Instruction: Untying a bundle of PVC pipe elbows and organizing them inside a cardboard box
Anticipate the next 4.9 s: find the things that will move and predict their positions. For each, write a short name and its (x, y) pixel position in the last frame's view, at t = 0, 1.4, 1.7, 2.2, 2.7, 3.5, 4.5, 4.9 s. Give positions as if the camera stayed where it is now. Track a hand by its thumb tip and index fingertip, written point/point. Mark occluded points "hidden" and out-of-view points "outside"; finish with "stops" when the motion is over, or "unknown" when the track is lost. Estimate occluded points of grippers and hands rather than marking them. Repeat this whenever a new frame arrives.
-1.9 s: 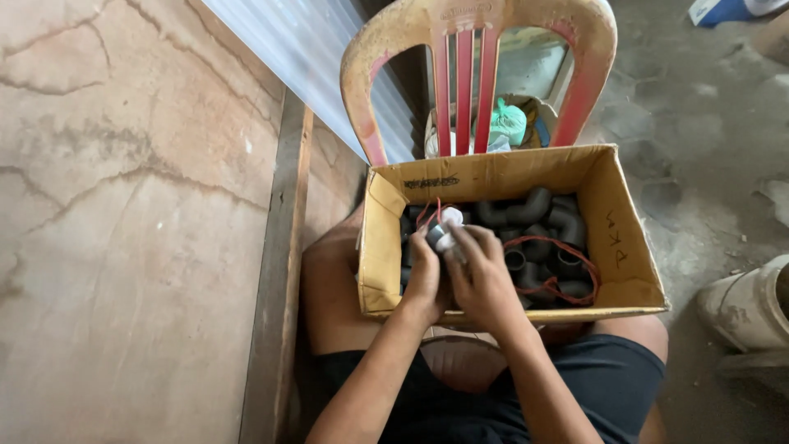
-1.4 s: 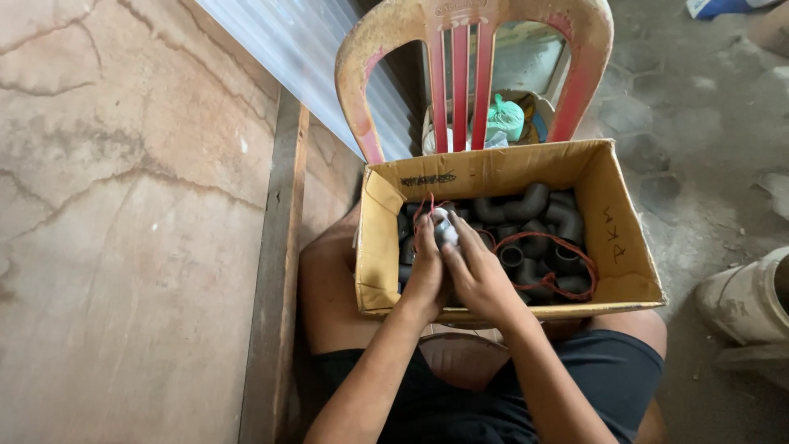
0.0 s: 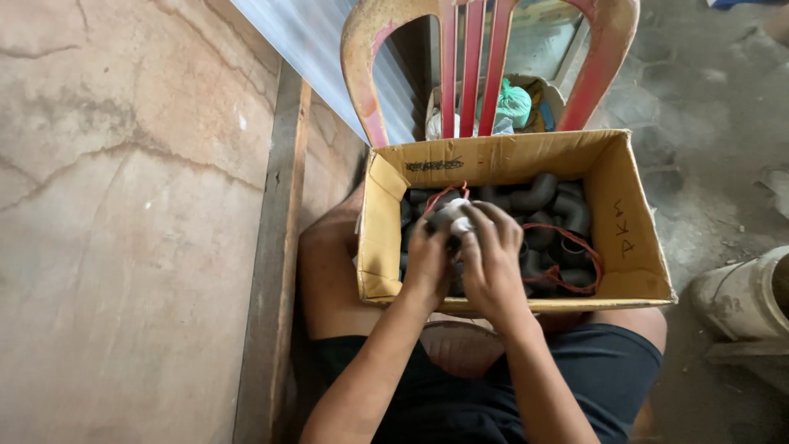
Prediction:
white cleaning rag: (461, 218) (503, 215) (471, 223) (500, 215) (517, 214) (494, 219) (477, 207) (483, 205)
gray PVC elbow: (444, 221) (472, 225) (454, 225) (471, 237) (487, 238) (468, 230) (455, 228) (464, 227)
left hand: (460, 215)/(452, 203) (490, 234)/(477, 197) (449, 200)/(444, 206) (473, 214)/(481, 230) (502, 245)/(496, 216) (472, 225)/(472, 209) (463, 214)/(467, 211) (476, 227)/(471, 210)
right hand: (467, 233)/(464, 203) (506, 217)/(494, 237) (473, 227)/(477, 227) (507, 220)/(495, 225) (517, 216)/(508, 227) (509, 233)/(521, 219) (475, 224)/(481, 200) (481, 212)/(485, 202)

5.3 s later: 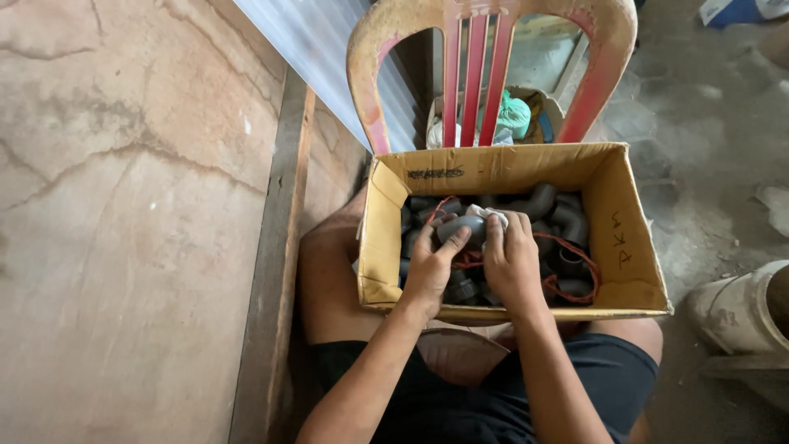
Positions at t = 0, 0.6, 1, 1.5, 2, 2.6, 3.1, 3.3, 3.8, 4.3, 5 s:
white cleaning rag: (488, 218) (465, 224) (458, 222) (466, 224) (475, 215) (480, 215) (459, 223) (470, 219) (461, 227) (460, 227) (464, 239)
gray PVC elbow: (461, 229) (450, 238) (448, 246) (454, 244) (461, 244) (451, 228) (438, 225) (445, 223) (445, 223) (445, 226) (449, 228)
left hand: (468, 224)/(457, 215) (441, 213)/(452, 218) (442, 212)/(460, 220) (432, 207)/(469, 222) (470, 221)/(484, 232) (449, 217)/(461, 223) (451, 208)/(455, 223) (454, 208)/(459, 222) (443, 215)/(450, 220) stops
right hand: (491, 218)/(489, 212) (462, 238)/(463, 220) (461, 243)/(454, 213) (437, 265)/(461, 213) (468, 227)/(472, 201) (471, 229)/(480, 211) (449, 248)/(452, 234) (461, 235)/(471, 215) (453, 246)/(454, 235) stops

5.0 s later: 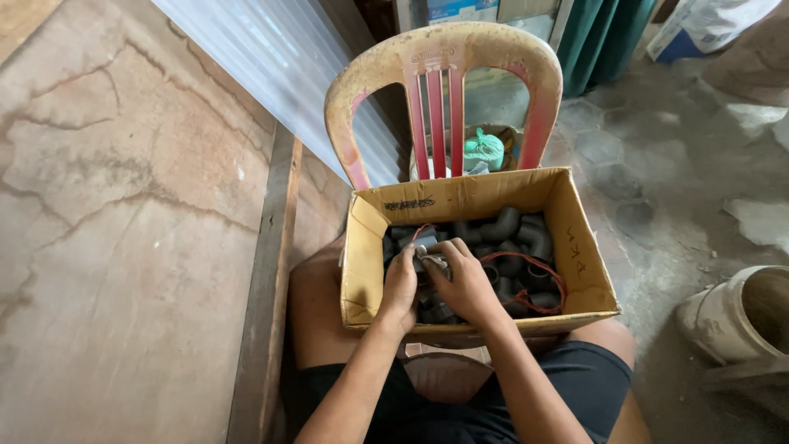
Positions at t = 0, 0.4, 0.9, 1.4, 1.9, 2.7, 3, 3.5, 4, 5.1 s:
white cleaning rag: (434, 259) (436, 254) (437, 258) (441, 252) (450, 246) (446, 241) (457, 240) (435, 253) (446, 248) (447, 247)
right hand: (425, 264)/(428, 253) (436, 256)/(441, 247) (430, 260)/(436, 253) (437, 251)/(443, 247) (449, 246)/(458, 243) (447, 242)/(455, 237) (454, 237)/(464, 236) (428, 252)/(438, 247) (444, 244)/(454, 241) (448, 244)/(457, 242)

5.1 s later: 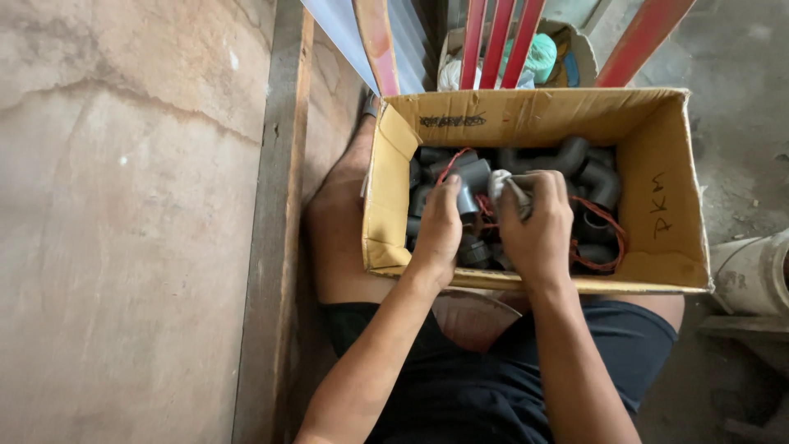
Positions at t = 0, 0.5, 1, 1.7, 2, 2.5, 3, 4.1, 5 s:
white cleaning rag: (507, 191) (523, 181) (515, 201) (543, 184) (560, 174) (501, 198) (497, 199) (487, 204) (586, 183)
gray PVC elbow: (470, 183) (466, 185) (485, 211) (481, 216) (508, 218) (475, 207) (469, 201) (463, 206) (448, 174)
left hand: (449, 179)/(457, 180) (452, 175)/(461, 180) (482, 189)/(485, 199) (481, 189)/(487, 205) (497, 195)/(496, 204) (480, 187)/(477, 189) (458, 180)/(463, 185) (457, 179)/(471, 200) (432, 166)/(449, 182)
right hand: (508, 187)/(521, 186) (534, 178)/(541, 173) (493, 189)/(502, 205) (495, 193)/(502, 196) (569, 187)/(579, 161) (497, 187)/(500, 189) (492, 203)/(499, 172) (478, 204)/(482, 176) (595, 175)/(582, 170)

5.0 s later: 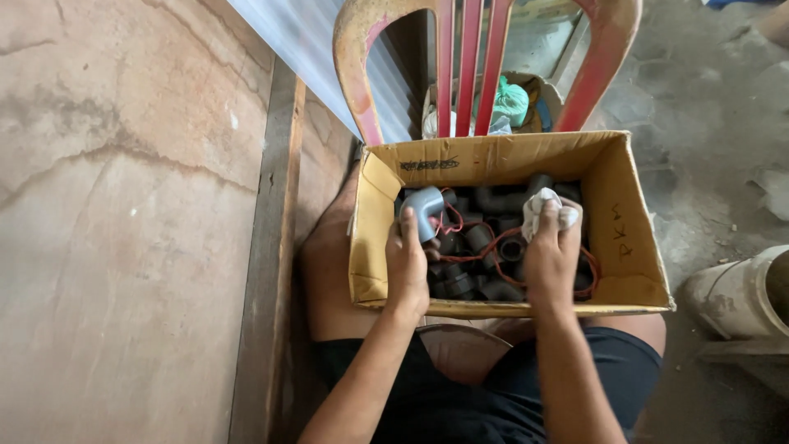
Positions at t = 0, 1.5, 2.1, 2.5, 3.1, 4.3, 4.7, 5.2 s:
white cleaning rag: (546, 213) (468, 214) stops
gray PVC elbow: (423, 210) hidden hidden hidden hidden (425, 280) stops
red plastic string: (493, 247) (489, 200) (491, 178) (447, 198) (371, 222) (452, 206) (523, 188) (512, 170)
left hand: (408, 203)/(425, 217) (462, 187)/(462, 195) (462, 169)/(454, 178) (394, 147)/(392, 149) (239, 147)/(225, 111) (418, 160)/(406, 109) (395, 212)/(417, 197) (384, 223)/(395, 209)
right hand: (552, 206)/(543, 202) (525, 200)/(543, 216) (519, 191)/(517, 196) (568, 159)/(569, 156) (555, 176)/(560, 180) (497, 250)/(485, 267) (690, 141)/(671, 166) (728, 83)/(689, 81)

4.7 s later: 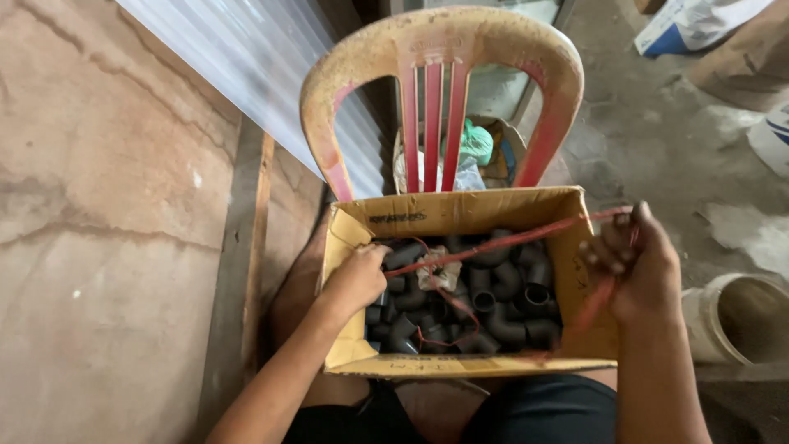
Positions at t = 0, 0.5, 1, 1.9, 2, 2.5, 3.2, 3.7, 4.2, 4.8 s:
white cleaning rag: (438, 270) (438, 270) (438, 270) (438, 270) (438, 270) (436, 273) (499, 274) (486, 297) (495, 248) (505, 191)
red plastic string: (493, 247) (481, 231) (441, 291) (423, 291) (419, 291) (414, 281) (424, 274) (421, 276) (433, 294) (435, 280)
gray PVC fitting with wide collar: hidden hidden hidden hidden hidden hidden (458, 298) (458, 298) (461, 257) (451, 217)
left hand: (370, 269)/(391, 252) (359, 279)/(370, 263) (479, 225)/(474, 206) (445, 229)/(460, 222) (434, 207)/(442, 203) (408, 189)/(412, 183) (410, 188)/(414, 184) (409, 191)/(413, 187) (443, 230)/(442, 230) (446, 188)/(451, 224)
right hand: (641, 206)/(627, 229) (669, 159)/(635, 156) (465, 230)/(456, 238) (469, 211)/(464, 226) (481, 208)/(471, 211) (450, 281)/(450, 264) (483, 270)/(483, 260) (463, 289)/(460, 284) (474, 244)/(474, 245) (516, 172)/(510, 164)

